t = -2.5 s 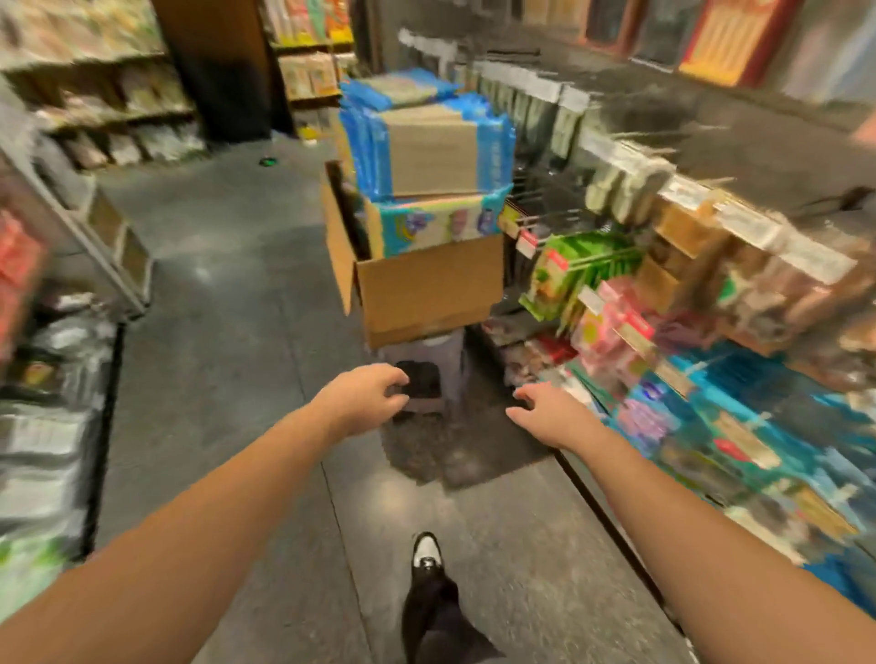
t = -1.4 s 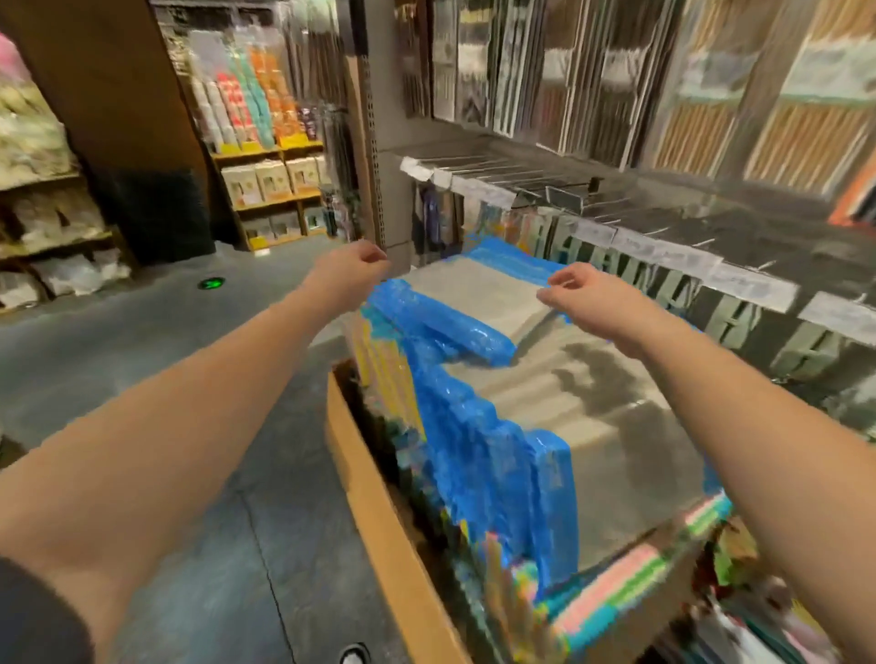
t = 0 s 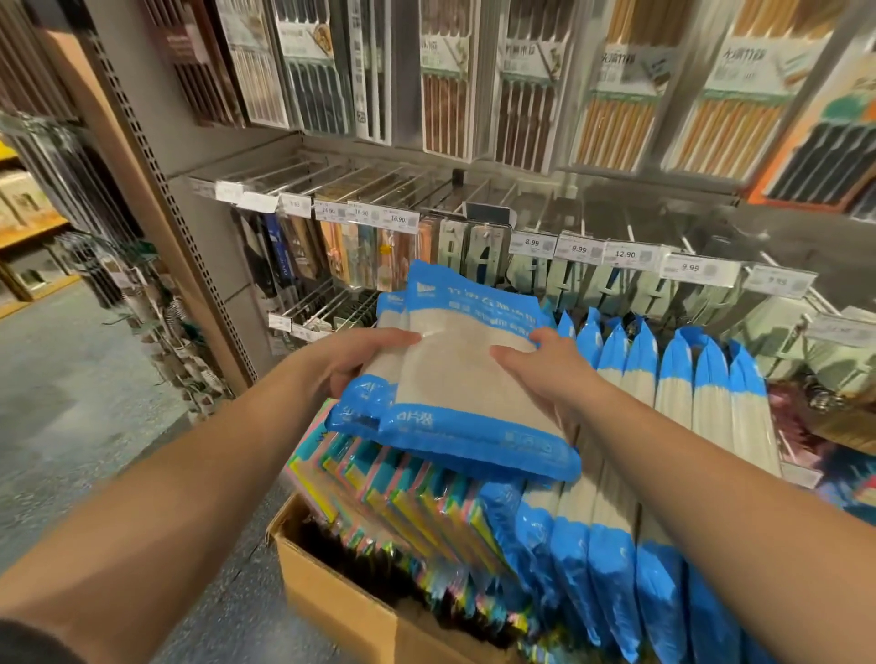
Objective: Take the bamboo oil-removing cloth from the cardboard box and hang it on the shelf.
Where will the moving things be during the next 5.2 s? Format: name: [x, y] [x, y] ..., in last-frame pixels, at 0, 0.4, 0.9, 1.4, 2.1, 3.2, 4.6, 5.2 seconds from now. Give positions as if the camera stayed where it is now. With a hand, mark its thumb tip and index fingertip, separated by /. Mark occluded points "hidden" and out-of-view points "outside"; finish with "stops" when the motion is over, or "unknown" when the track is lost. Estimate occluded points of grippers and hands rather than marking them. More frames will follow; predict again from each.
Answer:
blue bamboo cloth pack: [472, 372] [474, 344] outside hidden hidden hidden outside outside
left hand: [422, 345]/[423, 354] [407, 330]/[407, 310] [803, 444]/[823, 429] outside outside outside outside outside
right hand: [491, 343]/[529, 334] [494, 318]/[549, 294] outside outside unknown

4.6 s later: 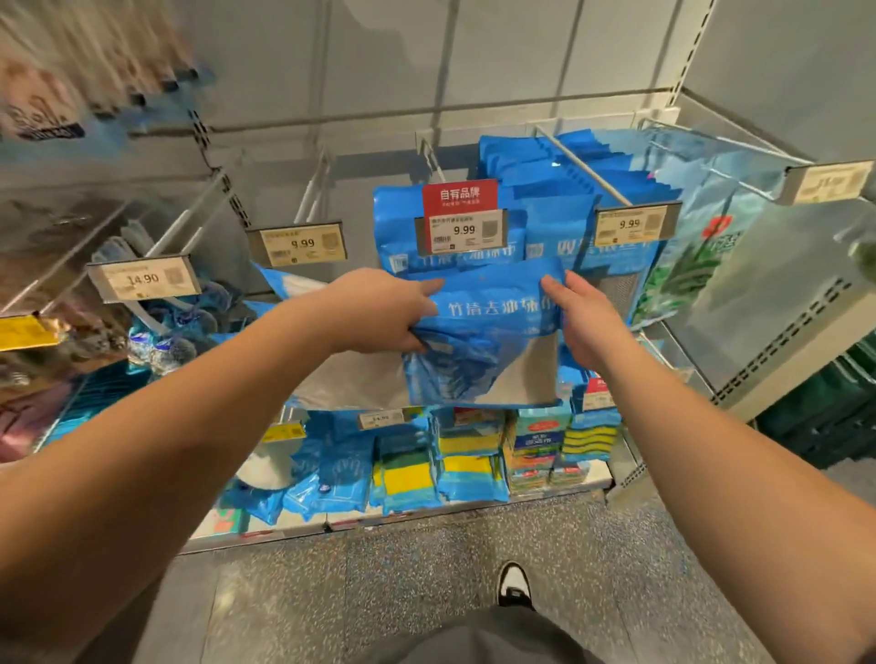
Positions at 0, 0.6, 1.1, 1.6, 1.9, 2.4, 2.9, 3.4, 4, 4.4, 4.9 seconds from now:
blue bamboo cloth pack: [500, 329] [490, 259] [473, 251] [432, 268] [432, 268] [432, 268] [432, 268] [432, 268] hidden hidden hidden
blue bamboo cloth pack: [390, 349] [421, 316] [419, 315] [427, 331] [423, 400] [424, 477] [479, 462] [549, 379] [497, 310] [488, 289] [479, 286]
blue bamboo cloth pack: hidden hidden hidden hidden hidden hidden [370, 470] [361, 423] [414, 342] [436, 318] [430, 319]
left hand: [432, 343]/[435, 320] [431, 302]/[442, 277] [424, 304]/[429, 282] [411, 328]/[429, 293] [390, 379]/[383, 364] [391, 427]/[392, 419] [384, 435]/[388, 429] [349, 426]/[350, 406] [456, 328]/[459, 308] [441, 307]/[456, 286] [435, 306]/[453, 283]
right hand: [543, 283]/[540, 270] [519, 243]/[506, 242] [500, 222]/[513, 225] [510, 247]/[505, 252] [554, 299]/[528, 324] [493, 384]/[507, 385] [540, 365]/[534, 360] [596, 315]/[584, 310] [527, 257]/[513, 249] [518, 240]/[508, 235] [518, 245]/[514, 236]

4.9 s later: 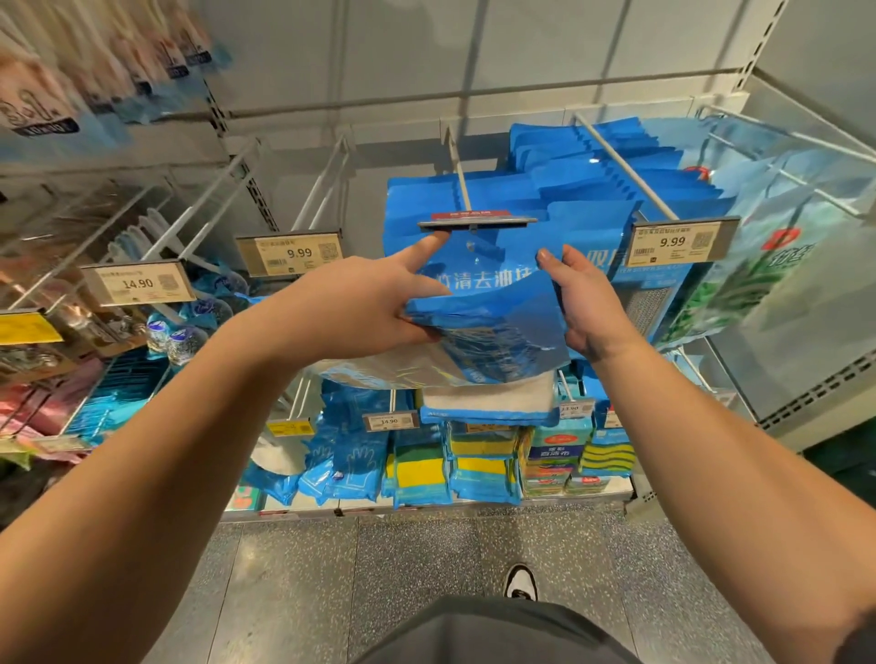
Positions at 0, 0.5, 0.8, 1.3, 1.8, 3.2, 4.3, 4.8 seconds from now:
blue bamboo cloth pack: [490, 308] [479, 268] [464, 268] [464, 268] hidden hidden hidden hidden
blue bamboo cloth pack: [431, 345] [433, 341] [437, 350] [426, 396] [486, 402] [481, 325] [477, 274] [466, 258]
blue bamboo cloth pack: hidden hidden hidden hidden [344, 419] [410, 347] [428, 340] [443, 338]
left hand: [436, 333]/[460, 305] [433, 329]/[455, 304] [433, 345]/[456, 315] [414, 375]/[415, 359] [375, 381]/[370, 381] [455, 335]/[456, 315] [448, 332]/[448, 319] [449, 329]/[461, 309]
right hand: [540, 259]/[538, 246] [519, 231]/[521, 235] [524, 242]/[532, 260] [616, 311]/[570, 335] [581, 325]/[569, 309] [533, 269]/[523, 273] [528, 237]/[535, 230] [612, 277]/[571, 288]

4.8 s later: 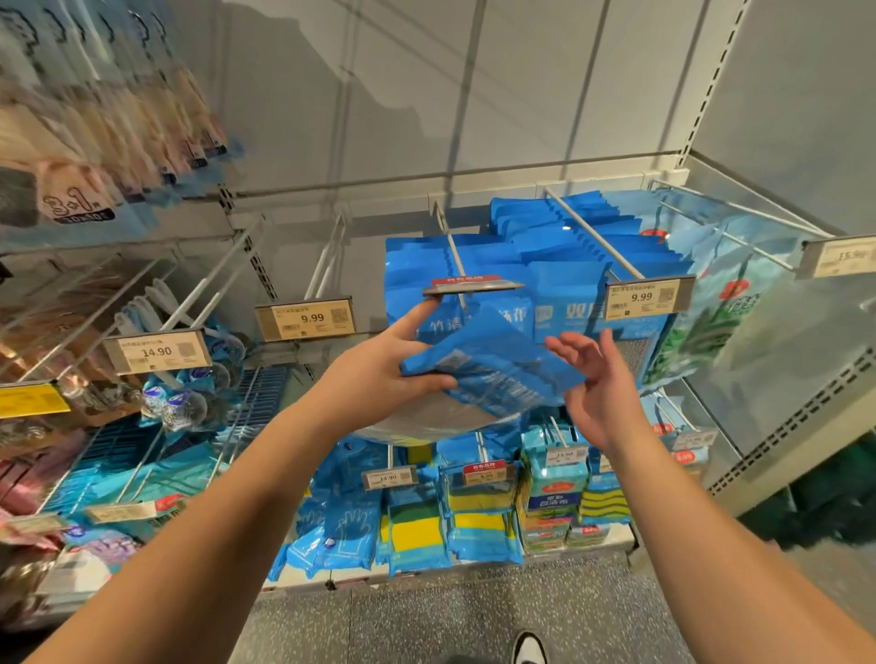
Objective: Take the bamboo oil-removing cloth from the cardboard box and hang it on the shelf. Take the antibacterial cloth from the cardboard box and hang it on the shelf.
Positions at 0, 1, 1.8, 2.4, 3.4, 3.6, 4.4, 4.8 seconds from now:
blue bamboo cloth pack: [452, 390] [487, 381] [462, 362] [459, 355] [422, 463] [422, 463] hidden hidden
left hand: [453, 381]/[463, 363] [468, 363]/[444, 307] [419, 382]/[391, 360] [420, 347]/[406, 346] outside outside unknown
right hand: [593, 328]/[558, 340] [524, 318]/[520, 322] [523, 351]/[546, 353] [499, 352]/[512, 341] outside/[303, 654] outside unknown

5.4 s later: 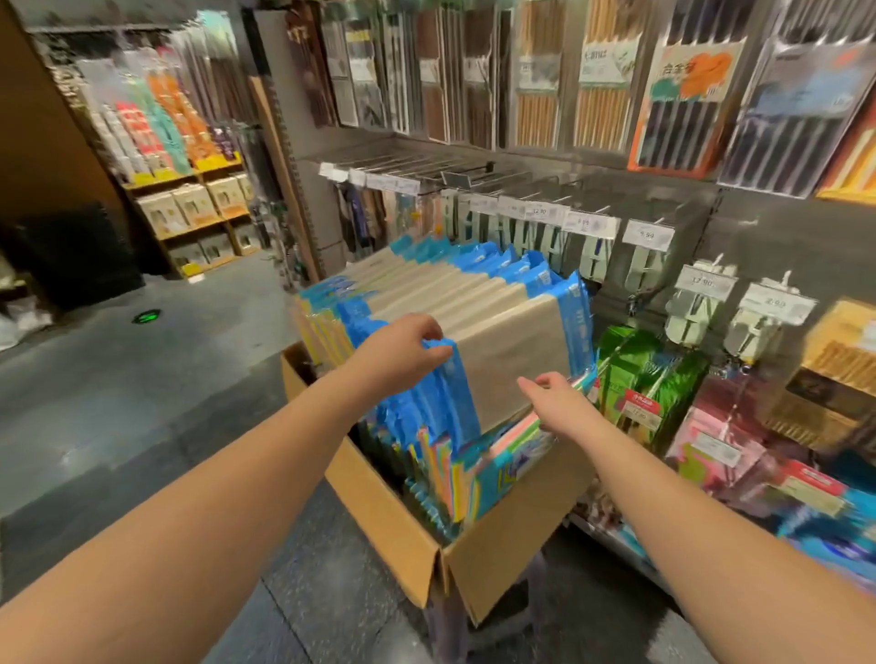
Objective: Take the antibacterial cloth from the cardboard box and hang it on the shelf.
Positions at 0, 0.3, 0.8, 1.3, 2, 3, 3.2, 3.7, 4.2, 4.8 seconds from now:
long blue antibacterial cloth pack: [517, 356] [517, 356] [515, 363] [515, 360] [508, 359] [499, 310] [556, 344] outside hidden hidden
long blue antibacterial cloth pack: hidden hidden [489, 334] [500, 321] [496, 321] [468, 275] [509, 298] outside outside hidden
left hand: [448, 345]/[437, 337] [472, 318]/[451, 303] [487, 317]/[456, 311] [496, 316]/[475, 300] [479, 303]/[481, 303] [463, 296]/[457, 266] [506, 342]/[503, 302] outside unknown
right hand: [517, 377]/[534, 380] [512, 368]/[533, 383] [504, 364]/[532, 386] [506, 375]/[530, 389] [501, 370]/[529, 387] [530, 313]/[538, 327] [601, 342]/[612, 353] outside unknown

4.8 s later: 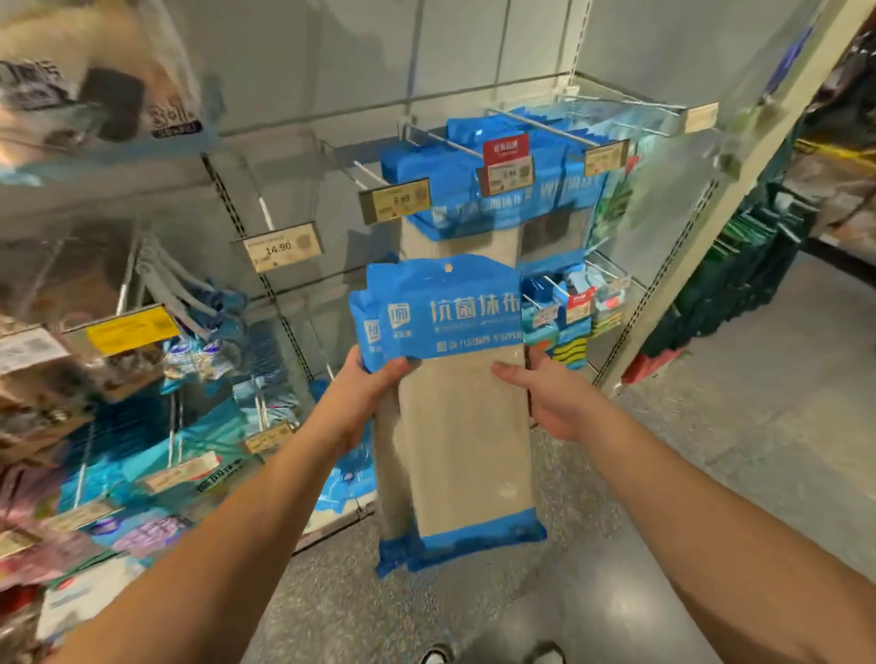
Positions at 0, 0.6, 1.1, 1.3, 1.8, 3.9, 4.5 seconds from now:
long blue antibacterial cloth pack: [463, 408] [578, 273] [501, 249] [476, 250] [474, 244] [450, 182] [450, 182]
long blue antibacterial cloth pack: [390, 431] [406, 406] [370, 340] [359, 300] [360, 285] [404, 284] [431, 284]
beige 9.99 price tag holder: [397, 201] [397, 201] [397, 201] [397, 201] [397, 192] [403, 188] [404, 170]
left hand: [417, 359]/[408, 340] [418, 382]/[396, 362] [422, 329]/[413, 304] [409, 292]/[401, 275] [401, 282]/[393, 258] [418, 271]/[419, 238] [447, 244]/[402, 202]
right hand: [491, 367]/[489, 351] [529, 300]/[523, 289] [465, 287]/[457, 270] [445, 280]/[438, 267] [447, 274]/[436, 259] [454, 298]/[444, 287] [466, 290]/[462, 276]

